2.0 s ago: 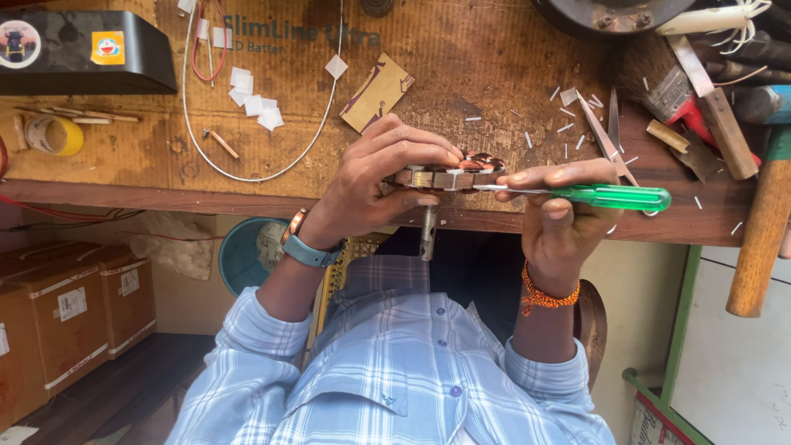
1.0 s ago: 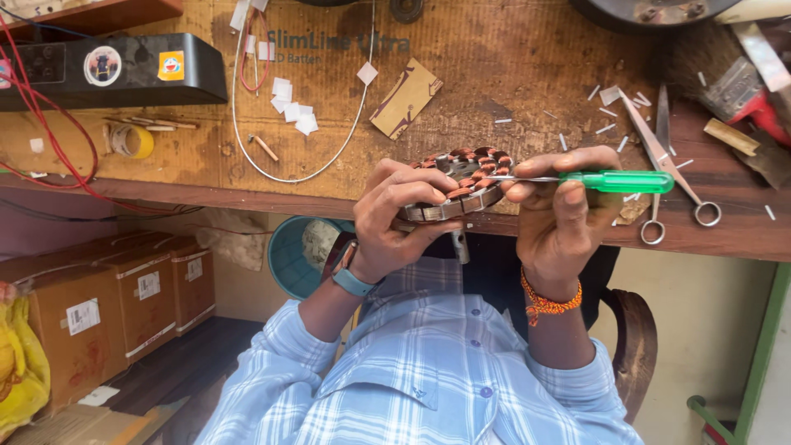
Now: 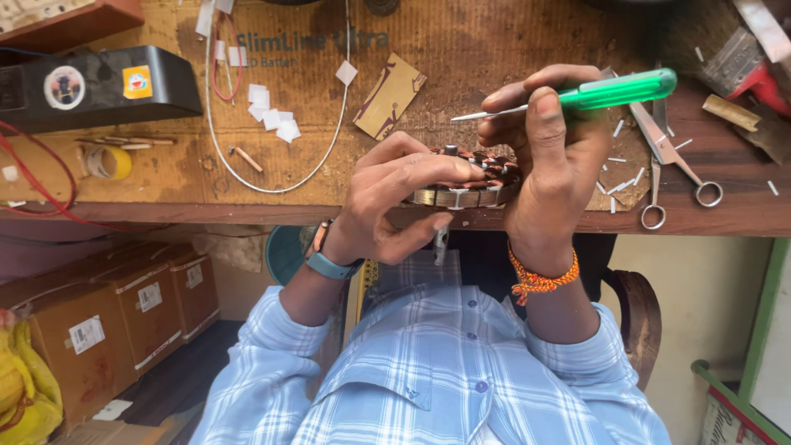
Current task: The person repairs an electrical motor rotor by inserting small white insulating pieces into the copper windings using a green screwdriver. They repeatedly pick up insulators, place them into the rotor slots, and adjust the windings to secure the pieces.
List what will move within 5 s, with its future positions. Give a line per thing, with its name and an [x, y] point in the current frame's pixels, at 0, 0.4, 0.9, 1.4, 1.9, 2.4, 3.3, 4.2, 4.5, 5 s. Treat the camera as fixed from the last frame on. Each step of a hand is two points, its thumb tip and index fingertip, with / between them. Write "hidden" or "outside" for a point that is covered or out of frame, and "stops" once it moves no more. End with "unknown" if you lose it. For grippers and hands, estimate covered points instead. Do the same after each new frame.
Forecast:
copper-wound motor rotor with shaft: [460, 185] [465, 189] [456, 173] [457, 168] [451, 171] [454, 174] [460, 175] [435, 171] stops
green screwdriver: [581, 96] [581, 113] [614, 183] [572, 196] [569, 196] [589, 185] [681, 156] [578, 185] [554, 178] [544, 210]
left hand: [458, 215]/[461, 168] [466, 213]/[470, 181] [465, 191]/[452, 126] [464, 181]/[468, 137] [463, 186]/[462, 143] [468, 189]/[466, 144] [467, 194]/[462, 151] [434, 192]/[431, 145] [453, 189]/[448, 137] [447, 189]/[442, 146]
right hand: [547, 95]/[536, 97] [555, 111]/[539, 105] [572, 196]/[598, 148] [516, 206]/[543, 160] [525, 203]/[546, 157] [541, 193]/[568, 138] [648, 164]/[643, 106] [508, 174]/[549, 143] [485, 179]/[519, 147] [479, 192]/[502, 180]

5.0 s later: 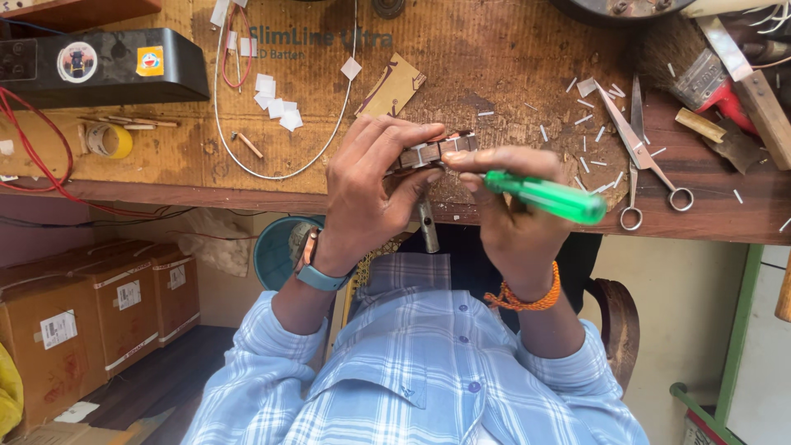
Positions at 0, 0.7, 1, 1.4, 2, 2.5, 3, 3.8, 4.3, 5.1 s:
copper-wound motor rotor with shaft: [426, 153] [421, 155] [420, 165] [429, 177] [427, 181] [423, 177] [421, 171] [420, 171] [437, 177] [480, 182]
green screwdriver: [525, 189] [535, 202] [536, 202] [564, 183] [544, 202] [540, 177] [533, 147] [567, 103] stops
left hand: [436, 170]/[434, 126] [434, 175]/[431, 131] [436, 184]/[429, 143] [447, 208]/[441, 168] [440, 212]/[448, 173] [446, 205]/[447, 164] [439, 196]/[434, 156] [444, 180]/[390, 75] [426, 138]/[373, 52] [350, 150]/[263, 75]
right hand: [466, 173]/[488, 161] [475, 171]/[493, 167] [475, 182]/[494, 177] [506, 192]/[527, 170] [483, 185]/[500, 174] [472, 171]/[489, 157] [473, 154]/[492, 137] [559, 135]/[573, 118] [434, 230]/[445, 198] [570, 108]/[576, 114]

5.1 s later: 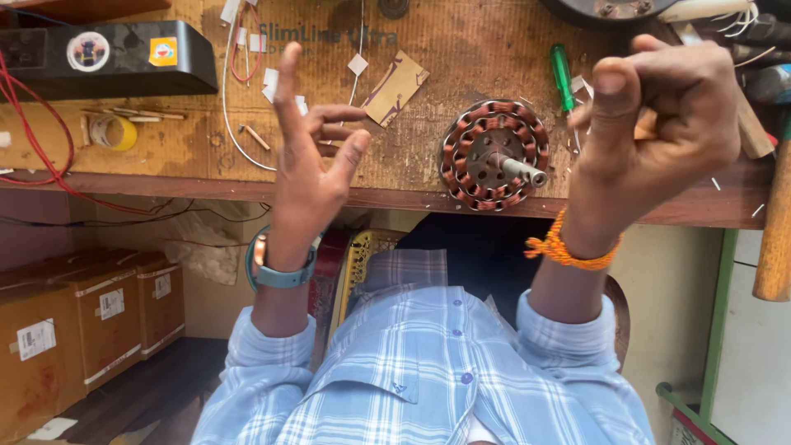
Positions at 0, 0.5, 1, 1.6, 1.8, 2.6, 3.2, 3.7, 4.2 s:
copper-wound motor rotor with shaft: [494, 156] [489, 158] [474, 141] [465, 150] stops
small white insulating paper piece: [576, 84] [576, 84] [576, 84] [576, 84] [582, 87] [503, 254] [510, 283] [497, 308] [499, 297]
left hand: [365, 133]/[288, 57] [281, 84]/[278, 63] [336, 75]/[338, 32] [365, 123]/[369, 95] [376, 144]/[386, 117] [496, 253]/[502, 246] [505, 287]/[505, 277] [487, 308]/[487, 299] [492, 300]/[493, 290]
right hand: [580, 82]/[583, 91] [477, 186]/[501, 149] [462, 133]/[469, 110] [590, 93]/[596, 68] [584, 83]/[597, 72] [501, 254]/[515, 249] [500, 281]/[519, 284] [498, 316]/[507, 304] [495, 293]/[505, 286]

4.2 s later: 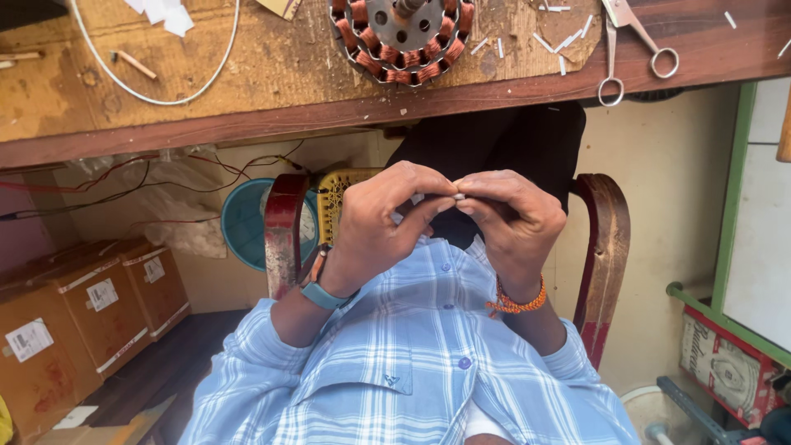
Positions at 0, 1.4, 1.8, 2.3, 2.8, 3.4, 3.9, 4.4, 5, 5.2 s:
copper-wound motor rotor with shaft: [402, 25] [402, 25] [402, 25] [402, 25] [402, 25] [402, 25] [402, 25] [402, 25] [402, 25] [400, 4]
small white insulating paper piece: [459, 197] [438, 183] [448, 187] [450, 197] [448, 207] [440, 230] [461, 201] [420, 209] [498, 177] [518, 199]
left hand: [448, 201]/[448, 187] [431, 186]/[433, 174] [441, 196]/[444, 179] [441, 198]/[441, 187] [431, 210]/[436, 198] [431, 232]/[428, 228] [454, 203]/[451, 185] [410, 205]/[414, 208] [426, 72]/[406, 31] outside
right hand: [456, 195]/[467, 184] [440, 186]/[448, 181] [448, 187]/[462, 183] [450, 198]/[457, 197] [447, 210]/[455, 205] [433, 231]/[449, 217] [460, 203]/[461, 203] [420, 207]/[424, 205] [500, 173]/[496, 173] [521, 193]/[519, 193]

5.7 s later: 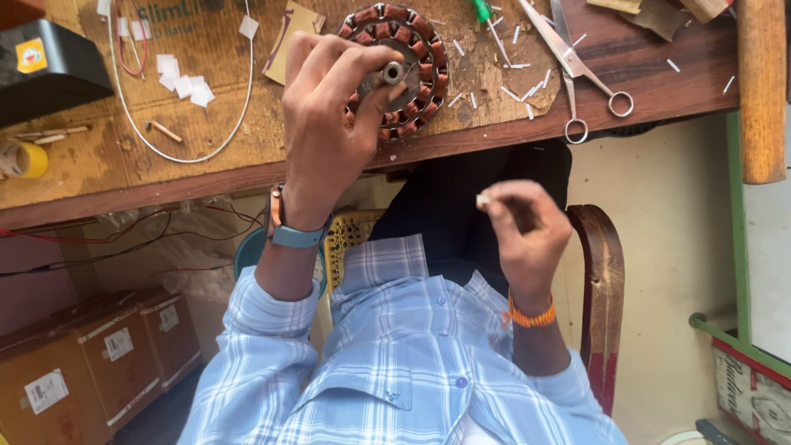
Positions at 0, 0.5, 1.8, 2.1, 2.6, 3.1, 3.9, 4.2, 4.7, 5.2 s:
copper-wound motor rotor with shaft: [389, 74] [381, 76] [377, 70] [376, 62] [379, 50] [385, 63] [384, 78] [384, 78] [384, 78] [390, 72]
small white insulating paper piece: [482, 200] [439, 99] hidden hidden hidden hidden hidden hidden hidden hidden
left hand: [389, 84]/[389, 58] [403, 85]/[401, 50] [404, 70]/[403, 45] [402, 75]/[402, 42] [394, 77]/[402, 38] [395, 78]/[406, 40] [408, 206]/[403, 192] [402, 185]/[389, 177] [388, 116]/[369, 80] [382, 10]/[380, 21]
right hand: [492, 196]/[493, 193] [447, 101]/[452, 95] [438, 82]/[454, 61] [446, 82]/[476, 55] [408, 98]/[420, 94] [472, 159]/[472, 160] [414, 203]/[423, 193] [431, 197]/[435, 188] [533, 159]/[532, 154] [477, 143]/[488, 125]

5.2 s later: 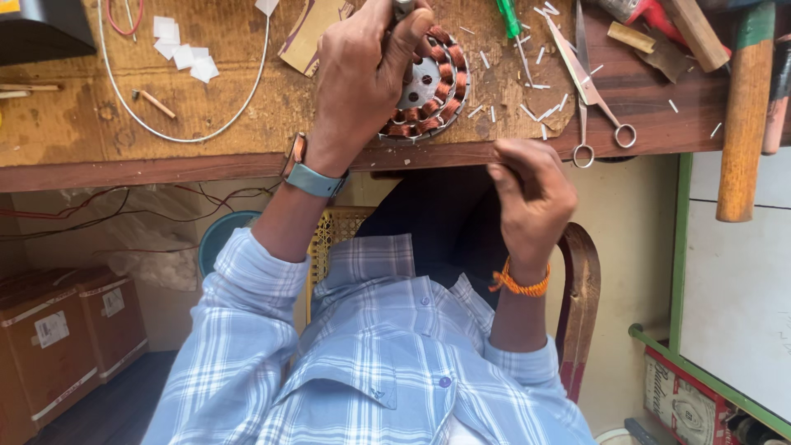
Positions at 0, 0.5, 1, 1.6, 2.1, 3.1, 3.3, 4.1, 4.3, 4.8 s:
copper-wound motor rotor with shaft: [414, 79] [420, 69] [424, 57] [421, 55] [424, 52] [414, 50] [410, 61] [415, 84] [417, 84] [397, 49]
left hand: [424, 19]/[413, 27] outside outside outside outside outside outside [403, 42]/[413, 30] [428, 51]/[441, 37] [442, 78]/[432, 6]
right hand: [494, 161]/[506, 145] [465, 78]/[472, 75] [463, 56]/[475, 51] [457, 43]/[461, 45] [453, 35]/[451, 33] outside [592, 2]/[579, 12] [571, 61]/[571, 71] [566, 70]/[570, 80] [546, 65]/[561, 76]

